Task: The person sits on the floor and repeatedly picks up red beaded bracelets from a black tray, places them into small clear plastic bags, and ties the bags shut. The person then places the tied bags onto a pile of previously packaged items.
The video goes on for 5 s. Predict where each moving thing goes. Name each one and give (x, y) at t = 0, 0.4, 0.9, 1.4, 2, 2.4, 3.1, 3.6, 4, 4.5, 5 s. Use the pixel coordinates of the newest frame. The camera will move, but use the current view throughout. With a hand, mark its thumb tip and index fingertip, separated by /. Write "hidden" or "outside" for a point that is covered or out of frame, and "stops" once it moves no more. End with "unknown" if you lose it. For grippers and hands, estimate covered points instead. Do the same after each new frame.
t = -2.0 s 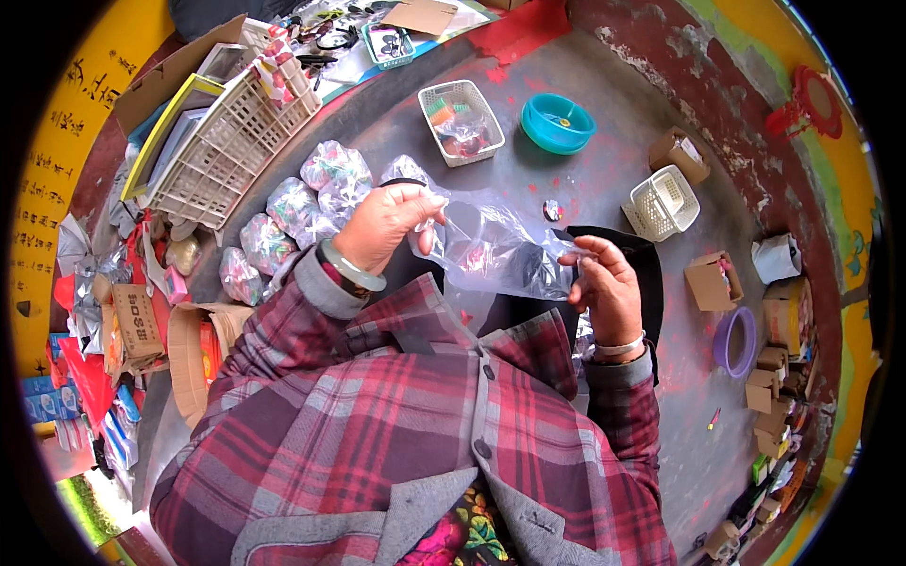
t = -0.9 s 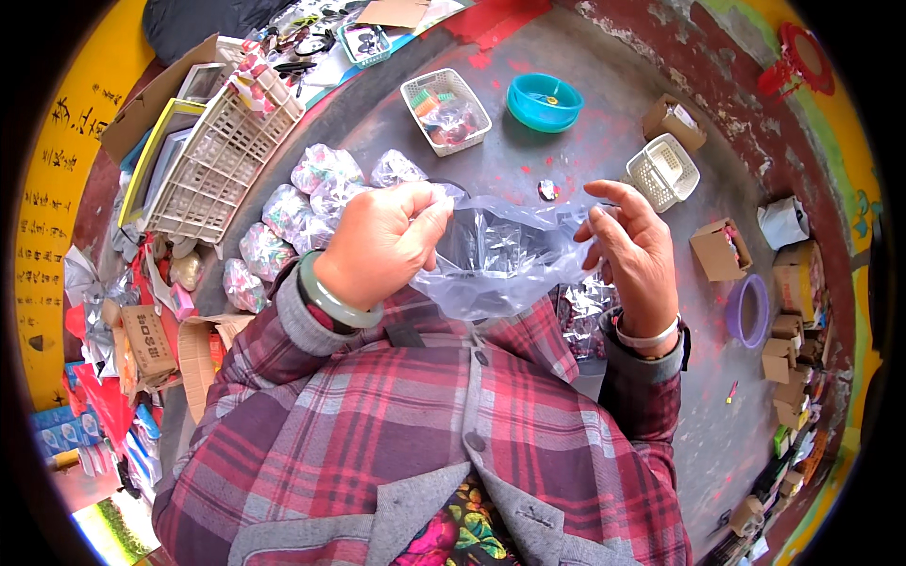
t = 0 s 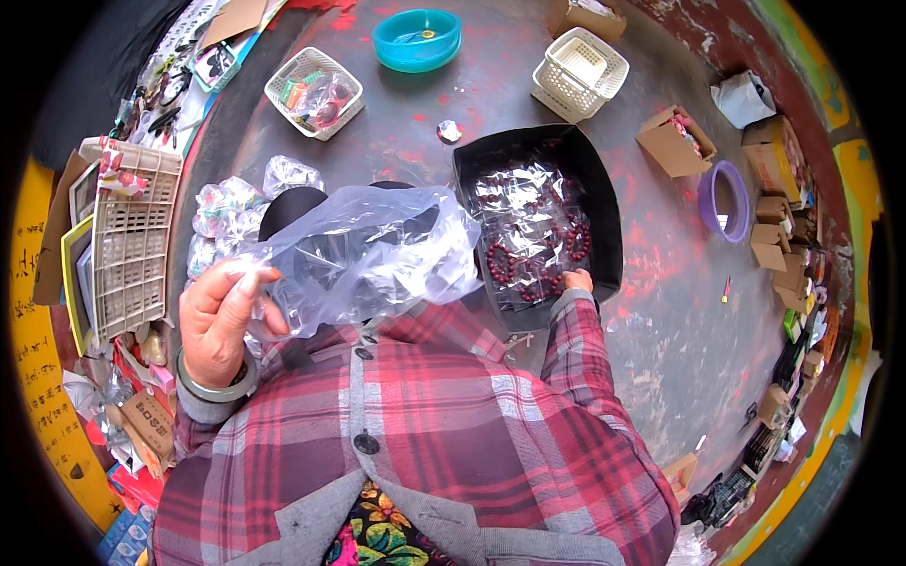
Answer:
clear plastic bag: (368, 258) (387, 245) (387, 240) (387, 249) (385, 244) (387, 254) (334, 295) (282, 304) (296, 316) (300, 336) (336, 291)
red bead bracelets in clear wrappers: hidden hidden (556, 238) (593, 254) (552, 271) (549, 261) (766, 197) (372, 319) (354, 272) (352, 291) (348, 275)
left hand: (245, 276)/(271, 274) (261, 266)/(283, 270) (263, 261)/(284, 266) (257, 271)/(280, 272) (262, 267)/(283, 271) (254, 274)/(275, 272) (247, 282)/(277, 276) (233, 300)/(260, 283) (257, 320)/(283, 304) (251, 316)/(276, 296) (241, 309)/(270, 297)
right hand: (563, 273)/(572, 273) (574, 249)/(593, 250) (563, 241)/(573, 241) (603, 253)/(604, 247) (563, 274)/(562, 278) (566, 265)/(563, 271) (760, 236)/(761, 184) (387, 346)/(393, 292) (389, 267)/(354, 243) (383, 295)/(357, 276) (383, 254)/(367, 229)

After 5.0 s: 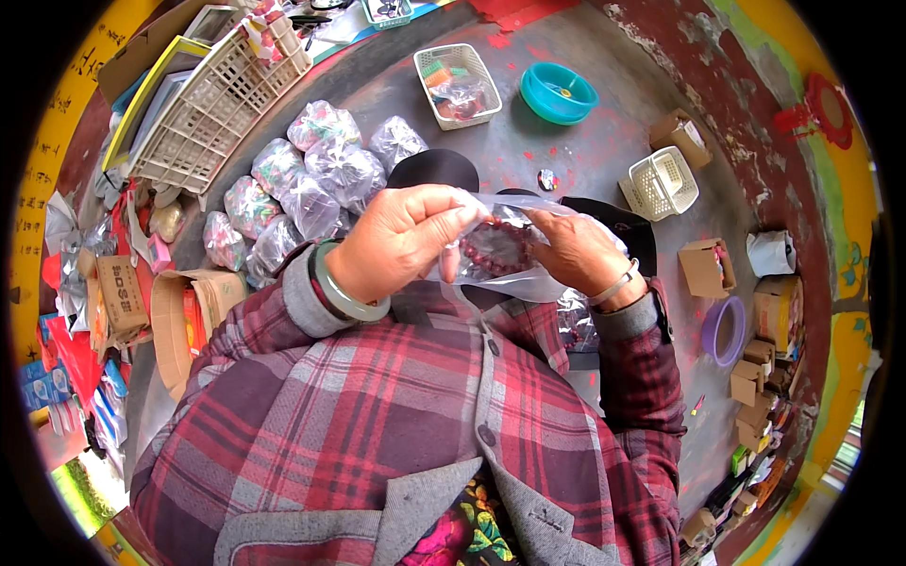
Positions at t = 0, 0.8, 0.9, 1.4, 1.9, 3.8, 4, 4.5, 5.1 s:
clear plastic bag: (512, 252) (510, 211) (509, 212) (526, 209) (522, 207) (533, 206) (528, 204) (524, 207) (489, 212)
red bead bracelets in clear wrappers: (493, 248) (513, 209) (510, 214) (522, 206) (518, 200) (527, 203) (520, 199) (499, 208) hidden
red bead bracelets in clear wrappers: hidden hidden hidden hidden (543, 311) (552, 319) (562, 325) (747, 247) (526, 213)
left hand: (467, 215)/(485, 223) (443, 187)/(457, 191) (446, 199)/(454, 200) (416, 165)/(429, 178) (411, 158)/(421, 170) (441, 179)/(450, 183) (454, 187)/(463, 188) (455, 193)/(476, 169) (448, 211)/(471, 170)
right hand: (537, 245)/(529, 221) (569, 227)/(545, 191) (570, 231)/(544, 199) (603, 298)/(604, 291) (540, 308)/(556, 313) (557, 341)/(556, 335) (565, 346)/(566, 342) (747, 262)/(744, 232) (553, 222)/(543, 204)

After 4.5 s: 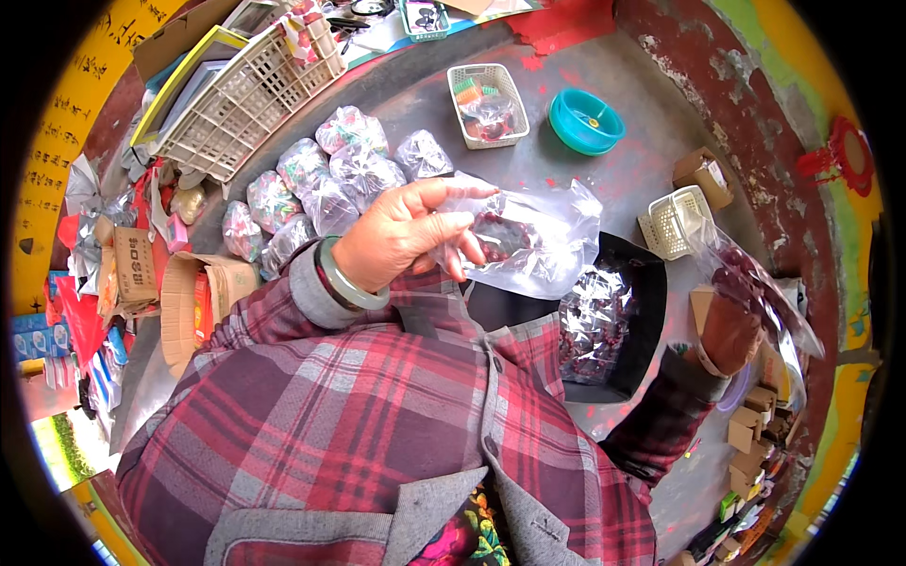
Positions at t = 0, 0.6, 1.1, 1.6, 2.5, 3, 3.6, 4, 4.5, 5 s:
clear plastic bag: (527, 238) (493, 240) (498, 246) (510, 243) (507, 249) (508, 249) (501, 248) stops
red bead bracelets in clear wrappers: (750, 290) (531, 242) (502, 247) (508, 252) (518, 256) (520, 257) (514, 257) stops
left hand: (460, 219)/(484, 196) (452, 236)/(479, 197) (451, 247)/(482, 211) (425, 222)/(452, 192) (409, 200)/(426, 167) stops
right hand: (748, 305)/(748, 275) (557, 252)/(549, 234) (517, 237)/(515, 216) (592, 267)/(593, 266) (543, 353)/(560, 351) (544, 350)/(555, 347) (568, 355)/(568, 354) (592, 371)/(591, 362) (577, 369)/(581, 368) (594, 345)/(591, 342)

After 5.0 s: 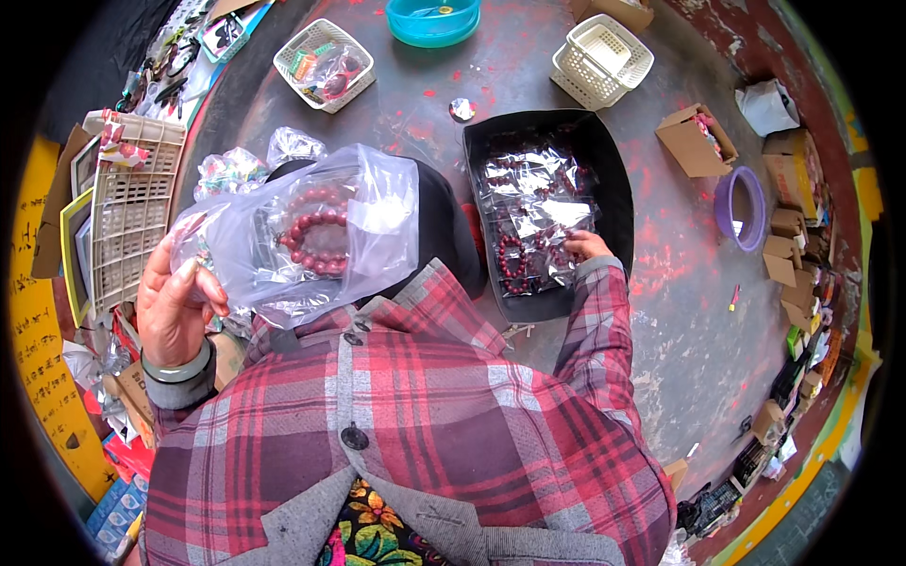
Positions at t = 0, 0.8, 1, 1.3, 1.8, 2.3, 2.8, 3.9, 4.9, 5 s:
clear plastic bag: (309, 236) (307, 240) (279, 251) (265, 259) (241, 291) (273, 262) (269, 264) (232, 274) (282, 245) (279, 243)
red bead bracelets in clear wrappers: (319, 241) (309, 247) (279, 270) (255, 285) (230, 290) hidden hidden hidden hidden hidden
red bead bracelets in clear wrappers: (555, 238) (567, 234) (678, 161) (773, 343) (352, 254) (328, 236) (297, 266) (276, 252) stops
left hand: (182, 264)/(192, 219) (184, 263)/(202, 209) (187, 285)/(202, 220) (200, 295)/(213, 223) (207, 309)/(214, 239) (198, 309)/(205, 243) (189, 302)/(202, 234) (150, 298)/(165, 239) (144, 327)/(171, 258) (144, 334)/(171, 264)
right hand: (570, 244)/(567, 240) (589, 241)/(585, 244) (679, 170)/(682, 159) (788, 350)/(844, 199) (360, 253)/(328, 228) (315, 226)/(310, 186) (388, 254)/(390, 255) (370, 224)/(346, 217) (530, 176)/(542, 183) (532, 176)/(551, 190)

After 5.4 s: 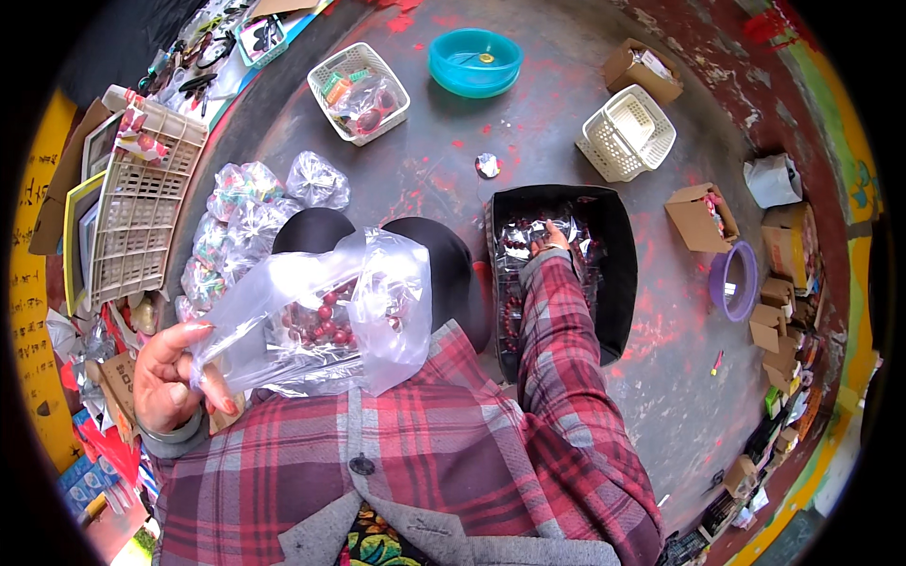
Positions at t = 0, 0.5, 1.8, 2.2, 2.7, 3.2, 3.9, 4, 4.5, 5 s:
clear plastic bag: (326, 314) (328, 320) (325, 326) (332, 324) (321, 340) (284, 374) (250, 385) (250, 386) (243, 388) (288, 356)
red bead bracelets in clear wrappers: (323, 317) (322, 320) (318, 328) (322, 328) (321, 342) (278, 375) (248, 386) hidden hidden hidden
red bead bracelets in clear wrappers: hidden hidden (543, 295) (555, 283) (546, 288) (723, 225) (343, 344) (355, 349) (301, 383) (325, 327)
left hand: (175, 390)/(203, 318) (177, 390)/(205, 322) (178, 383)/(202, 315) (179, 380)/(203, 312) (185, 386)/(211, 313) (199, 378)/(218, 295) (206, 388)/(215, 306) (206, 388)/(210, 305) (211, 400)/(207, 312) (205, 404)/(209, 319)
right hand: (549, 218)/(544, 226) (563, 238)/(559, 239) (549, 295)/(555, 290) (560, 279)/(570, 269) (554, 293)/(560, 293) (722, 257)/(727, 216) (373, 363)/(359, 295) (400, 364)/(392, 322) (343, 400)/(317, 382) (328, 325)/(318, 265)

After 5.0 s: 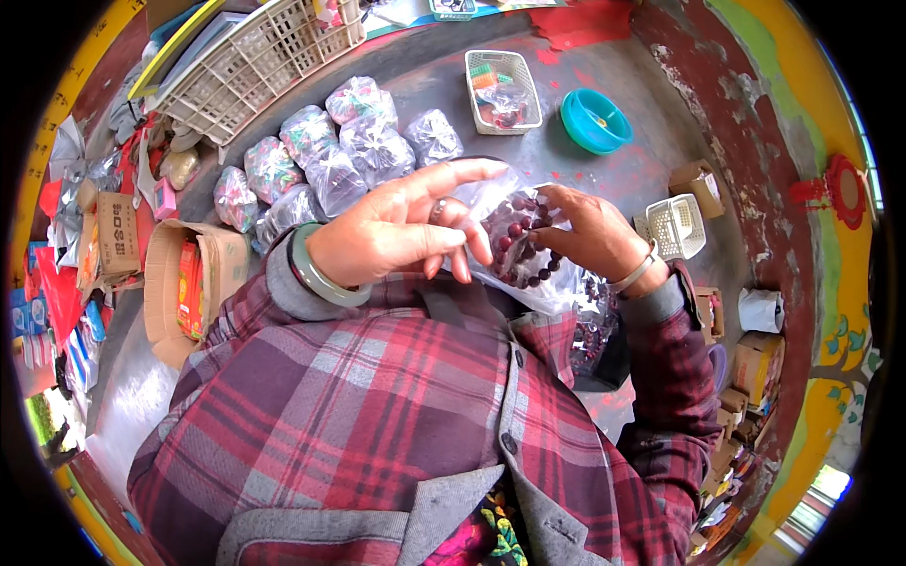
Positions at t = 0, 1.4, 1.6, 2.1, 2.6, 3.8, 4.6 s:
clear plastic bag: (524, 243) (533, 245) (547, 252) (552, 276) (546, 279) (537, 294) (499, 296)
red bead bracelets in clear wrappers: (522, 243) (531, 249) (539, 250) (545, 275) (541, 277) hidden hidden
left hand: (464, 236)/(494, 172) (457, 222)/(485, 159) (457, 217)/(483, 159) (464, 226)/(492, 196) (488, 229)/(504, 195) (578, 250)/(580, 259) (572, 286)/(585, 277)
right hand: (538, 241)/(539, 196) (625, 299)/(632, 285) (647, 311)/(649, 301) (648, 308)/(661, 304) (645, 291)/(646, 282) (573, 272)/(568, 252) (541, 267)/(528, 270)

